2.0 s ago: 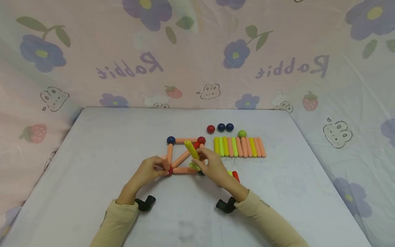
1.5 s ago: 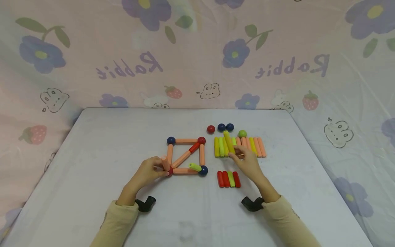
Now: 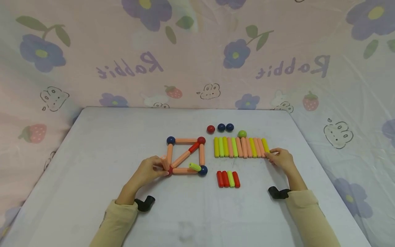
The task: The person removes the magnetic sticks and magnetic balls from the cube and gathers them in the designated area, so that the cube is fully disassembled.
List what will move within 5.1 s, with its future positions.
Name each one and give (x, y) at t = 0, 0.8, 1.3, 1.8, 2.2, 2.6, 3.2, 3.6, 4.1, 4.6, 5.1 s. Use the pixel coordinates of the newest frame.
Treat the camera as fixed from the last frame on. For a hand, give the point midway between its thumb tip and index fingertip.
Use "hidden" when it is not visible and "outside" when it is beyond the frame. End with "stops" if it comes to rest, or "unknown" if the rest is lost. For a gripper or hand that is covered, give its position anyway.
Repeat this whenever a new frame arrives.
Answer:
short lime magnetic stick: (195, 167) (195, 167) (195, 167) (196, 166) (200, 165) (205, 165) (237, 167) (242, 178) stops
right hand: (271, 154) (222, 166) (197, 170) (198, 169) (200, 168) (206, 171) (239, 172) (245, 181) (237, 176) (187, 173) (167, 165)

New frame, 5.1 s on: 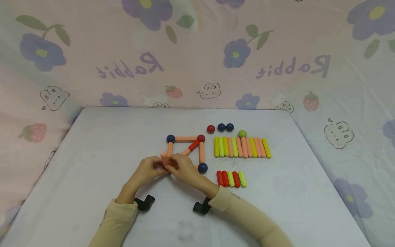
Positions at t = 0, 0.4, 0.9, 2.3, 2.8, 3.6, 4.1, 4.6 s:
long pink magnetic stick: (165, 159) (166, 159) (170, 158) (249, 147) (268, 143) (270, 147) stops
right hand: (167, 165) (167, 164) (169, 164) (250, 154) (271, 148) (275, 151) (252, 155) (214, 165)

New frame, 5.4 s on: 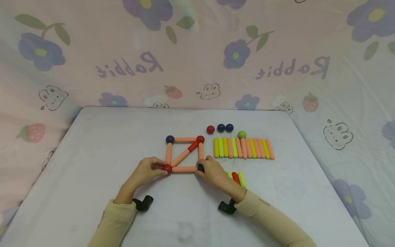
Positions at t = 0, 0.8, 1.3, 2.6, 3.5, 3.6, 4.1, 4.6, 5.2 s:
blue magnetic ball: (201, 168) (203, 167) (220, 144) (239, 128) stops
long pink magnetic stick: (185, 169) (185, 169) (185, 169) (185, 169) (185, 169) (185, 169) (175, 174) (172, 175) (184, 167)
long pink magnetic stick: (201, 152) (201, 152) (201, 152) (201, 152) (201, 152) (201, 152) (197, 156) stops
red magnetic ball: (168, 169) (168, 169) (168, 169) (168, 169) (168, 169) (168, 169) (163, 174) stops
long pink magnetic stick: (169, 154) (169, 154) (169, 154) (169, 154) (169, 154) (169, 154) (164, 158) stops
magnetic stick-and-ball frame: (183, 152) (183, 152) (183, 152) (183, 152) (183, 152) (183, 152) (178, 155) (175, 155) (175, 154)
left hand: (168, 170) (166, 171) (166, 171) (166, 171) (167, 171) (167, 172) (163, 175) stops
right hand: (198, 170) (199, 170) (219, 145) (241, 126) (197, 165) (190, 170) (171, 175) (168, 174) (180, 167)

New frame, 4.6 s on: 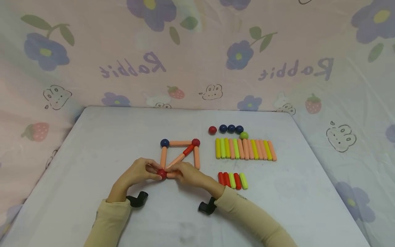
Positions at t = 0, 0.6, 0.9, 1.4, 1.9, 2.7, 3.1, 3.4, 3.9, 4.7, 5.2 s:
long pink magnetic stick: (174, 175) (186, 167) (200, 164) (212, 151) stops
long pink magnetic stick: (197, 158) (197, 157) (197, 157) (197, 157) (197, 157) (197, 157) (197, 158) (196, 158) (198, 156) (208, 147) (209, 147)
right hand: (170, 174) (182, 167) (195, 155) (211, 142) (213, 140) (204, 146) (197, 150) (199, 150) (198, 148) (207, 140) (208, 140)

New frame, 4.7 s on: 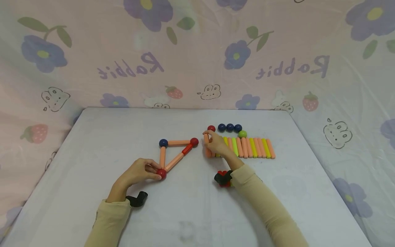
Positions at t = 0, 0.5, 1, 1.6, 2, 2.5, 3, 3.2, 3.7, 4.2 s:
red magnetic ball: (162, 174) (162, 174) (162, 174) (172, 177) (182, 179) (192, 179) (195, 176) (194, 173) stops
long pink magnetic stick: (162, 158) (162, 158) (163, 158) (167, 162) (172, 165) (176, 173) (178, 176) stops
magnetic stick-and-ball frame: (175, 153) (175, 153) (175, 153) (176, 153) (178, 154) (176, 159) (173, 161) stops
left hand: (162, 175) (162, 175) (162, 175) (173, 179) (174, 178) (162, 166) (165, 176) stops
right hand: (206, 140) (206, 139) (203, 142) (175, 180) (182, 181) (192, 182) (191, 179) (192, 176) stops

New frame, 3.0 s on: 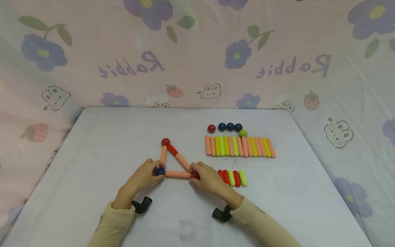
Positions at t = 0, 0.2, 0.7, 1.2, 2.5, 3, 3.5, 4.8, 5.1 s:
red magnetic ball: (195, 175) (195, 172) (196, 169) (197, 171) (202, 127) stops
right hand: (191, 179) (192, 175) (194, 174) (192, 174) (202, 127) (203, 127) (203, 125) (170, 176) (168, 175)

